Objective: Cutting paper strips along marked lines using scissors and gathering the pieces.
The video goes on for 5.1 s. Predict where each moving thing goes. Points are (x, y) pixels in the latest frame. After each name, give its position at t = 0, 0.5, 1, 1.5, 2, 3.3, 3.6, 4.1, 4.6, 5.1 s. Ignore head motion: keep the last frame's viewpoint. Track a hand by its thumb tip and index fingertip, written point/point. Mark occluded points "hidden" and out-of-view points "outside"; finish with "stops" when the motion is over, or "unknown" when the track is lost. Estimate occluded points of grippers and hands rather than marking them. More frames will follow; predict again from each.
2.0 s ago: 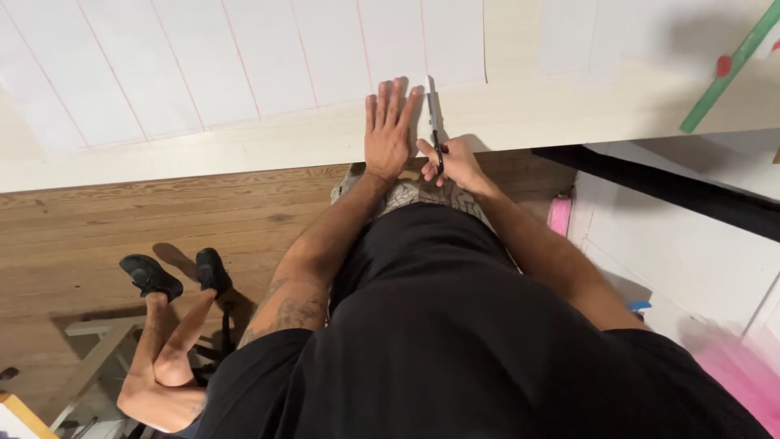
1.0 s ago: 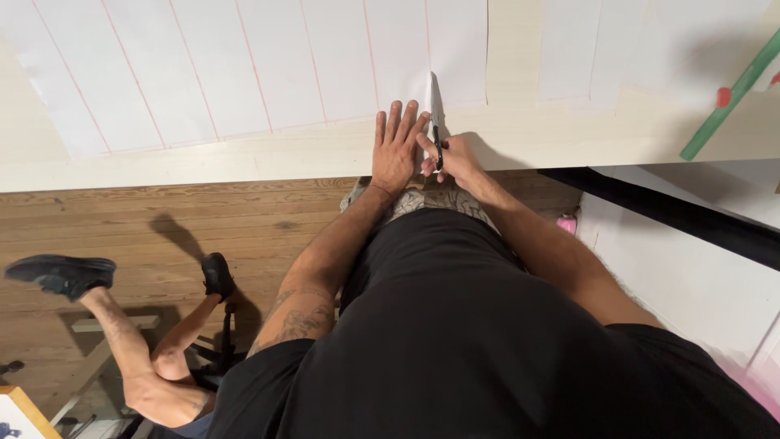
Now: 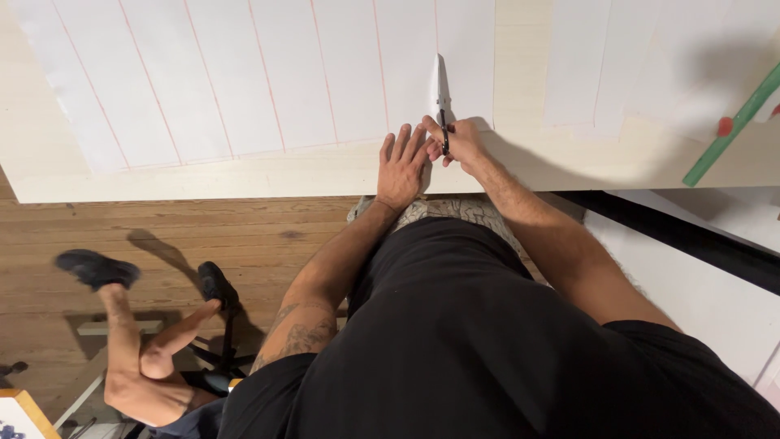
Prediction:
black-handled metal scissors: (441, 107) (440, 88) (441, 64) (440, 44) (443, 13) (584, 54) (499, 174) (449, 226) (441, 215) (440, 210)
large white paper sheet with red lines: (268, 73) (265, 61) (267, 58) (268, 56) (265, 53) (247, 60) (283, 76) (324, 144) (322, 152) (318, 154)
white paper strip: hidden hidden hidden hidden (473, 26) (571, 49) (577, 97) hidden hidden hidden
left hand: (425, 159)/(436, 136) (423, 163)/(430, 140) (425, 160)/(433, 141) (427, 160)/(436, 141) (427, 155)/(437, 137) (332, 126)/(277, 105) (363, 130)/(311, 101) (391, 166)/(345, 139) stops
right hand: (423, 123)/(433, 147) (420, 99)/(435, 126) (420, 72)/(435, 102) (417, 53)/(434, 84) (420, 25)/(430, 52) (546, 75)/(552, 80) (474, 194)/(467, 193) (441, 238)/(433, 248) (423, 227)/(423, 235) (425, 221)/(424, 236)

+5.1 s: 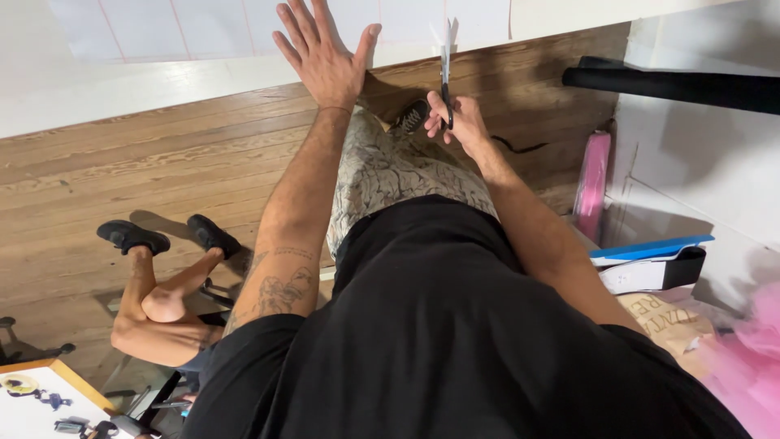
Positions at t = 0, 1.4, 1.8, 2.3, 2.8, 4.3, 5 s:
black-handled metal scissors: (445, 78) (445, 85) (445, 75) (444, 56) (444, 35) outside outside
large white paper sheet with red lines: (283, 23) (281, 9) (279, 5) outside outside outside outside
left hand: (377, 28)/outside (399, 80)/(430, 41) (416, 81)/(432, 43) (418, 84)/(431, 42) (430, 85)/(432, 43) (415, 99)/(433, 40) (414, 100)/(434, 44)
right hand: (428, 94)/(430, 119) (423, 99)/(429, 122) (422, 88)/(430, 112) (421, 71)/(433, 97) (423, 44)/(427, 77) outside outside

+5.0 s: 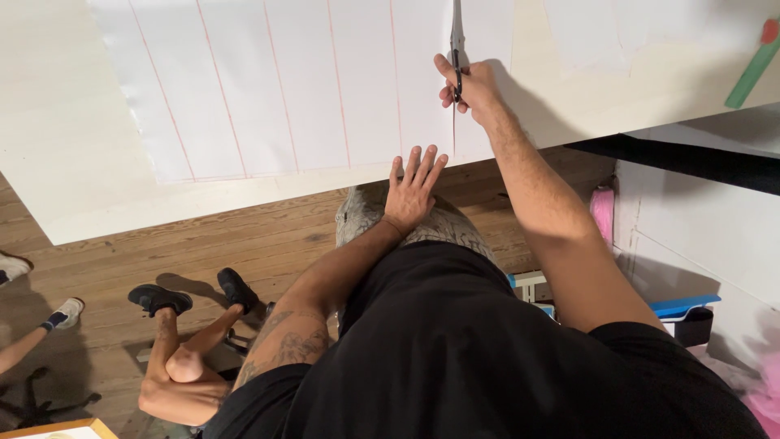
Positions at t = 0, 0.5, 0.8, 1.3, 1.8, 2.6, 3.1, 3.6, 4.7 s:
black-handled metal scissors: (456, 44) (466, 13) (504, 48) (445, 186) (438, 171) (434, 169) (434, 169) (435, 163) (426, 103)
large white paper sheet with red lines: (302, 80) (288, 79) (298, 86) (320, 113) (321, 118) (320, 121) (320, 113) (314, 102) (308, 80)
white paper strip: (485, 63) (500, 68) (530, 77) (535, 59) stops
left hand: (429, 195)/(444, 157) (429, 193)/(445, 155) (454, 177)/(458, 130) (427, 178)/(406, 141) (428, 176)/(407, 142) (430, 174)/(407, 142) (420, 168)/(425, 133) (433, 170)/(423, 133) (428, 176)/(426, 134)
right hand: (435, 60)/(445, 85) (443, 14)/(448, 37) (478, 55)/(482, 72) (433, 200)/(440, 220) (421, 186)/(431, 203) (418, 184)/(425, 198) (415, 183)/(424, 202) (418, 176)/(427, 193) (407, 115)/(421, 145)

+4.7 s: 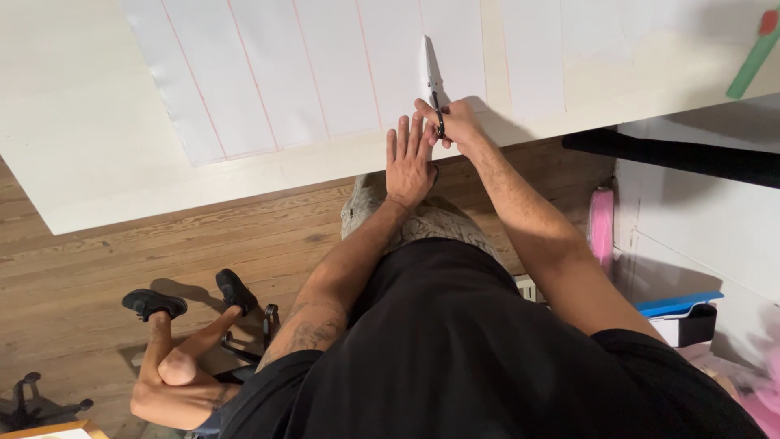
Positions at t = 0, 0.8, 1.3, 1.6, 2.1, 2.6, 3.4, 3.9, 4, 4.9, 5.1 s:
black-handled metal scissors: (433, 88) (430, 42) (424, 25) (423, 15) outside outside (499, 70) (424, 162) (419, 157) (410, 145) (409, 145)
large white paper sheet with red lines: (314, 67) (314, 56) (313, 54) (314, 52) (313, 52) (290, 55) (311, 73) (324, 109) (323, 105) (317, 98) (317, 98)
white paper strip: hidden hidden hidden hidden hidden (458, 21) (567, 43) (582, 43) stops
left hand: (432, 166)/(431, 122) (433, 164)/(434, 120) (434, 164)/(434, 119) (433, 161)/(433, 118) (435, 163)/(434, 118) (435, 164)/(433, 118) (439, 159)/(417, 109) (379, 153)/(386, 122) (375, 155)/(386, 122) (383, 148)/(395, 116) (392, 145)/(395, 117)
right hand: (414, 99)/(428, 131) (409, 61)/(421, 81) (404, 42)/(416, 64) (403, 31)/(417, 58) (402, 10)/(419, 42) outside/(415, 1) (484, 86)/(477, 101) (414, 181)/(420, 194) (405, 174)/(414, 191) (393, 164)/(404, 181) (391, 164)/(404, 180)

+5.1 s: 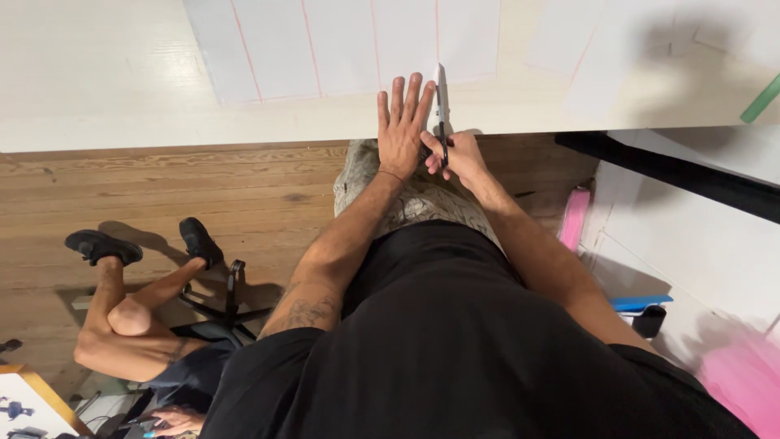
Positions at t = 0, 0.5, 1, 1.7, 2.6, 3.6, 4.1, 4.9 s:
black-handled metal scissors: (441, 117) (441, 96) (441, 65) (440, 13) outside outside outside (447, 156)
large white paper sheet with red lines: (347, 45) (345, 39) (346, 27) (345, 6) outside outside outside (384, 19)
white paper strip: hidden hidden hidden hidden hidden outside outside (612, 61)
left hand: (418, 113)/(430, 83) (421, 111)/(434, 83) (418, 115)/(433, 84) (418, 123)/(432, 85) (412, 111)/(432, 83) (414, 110)/(431, 84) (419, 121)/(439, 86) (417, 158)/(412, 101)
right hand: (420, 134)/(427, 153) (422, 107)/(436, 133) (420, 84)/(431, 108) (416, 28)/(432, 61) outside outside outside (437, 169)/(433, 186)

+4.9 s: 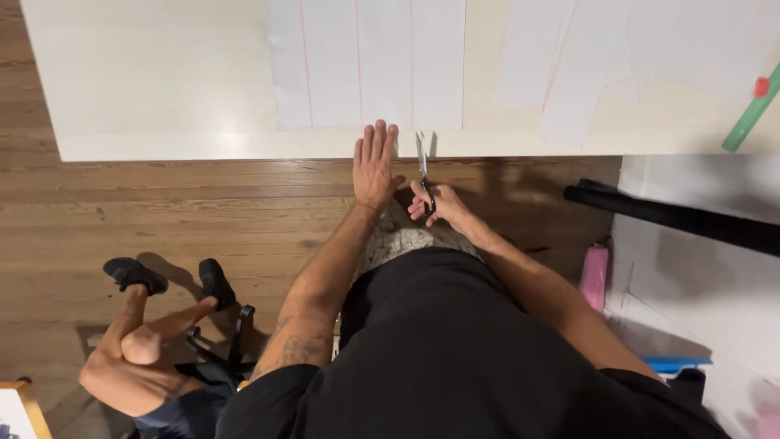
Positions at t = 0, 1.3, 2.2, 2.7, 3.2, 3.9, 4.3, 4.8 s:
black-handled metal scissors: (423, 173) (406, 166) (407, 156) (406, 136) (405, 114) (406, 87) (405, 73) (403, 59)
large white paper sheet with red lines: (368, 61) (366, 103) (364, 97) (365, 93) (367, 86) (366, 73) (366, 69) (366, 66)
left hand: (402, 181)/(393, 127) (379, 168)/(390, 144) (392, 163)/(404, 138) (397, 170)/(404, 139) (398, 185)/(404, 143) (390, 171)/(403, 141) stops
right hand: (412, 181)/(413, 204) (386, 175)/(396, 197) (390, 166)/(400, 189) (388, 145)/(400, 169) (390, 130)/(396, 147) (386, 95)/(402, 122) (384, 80)/(400, 108) (381, 65)/(398, 95)

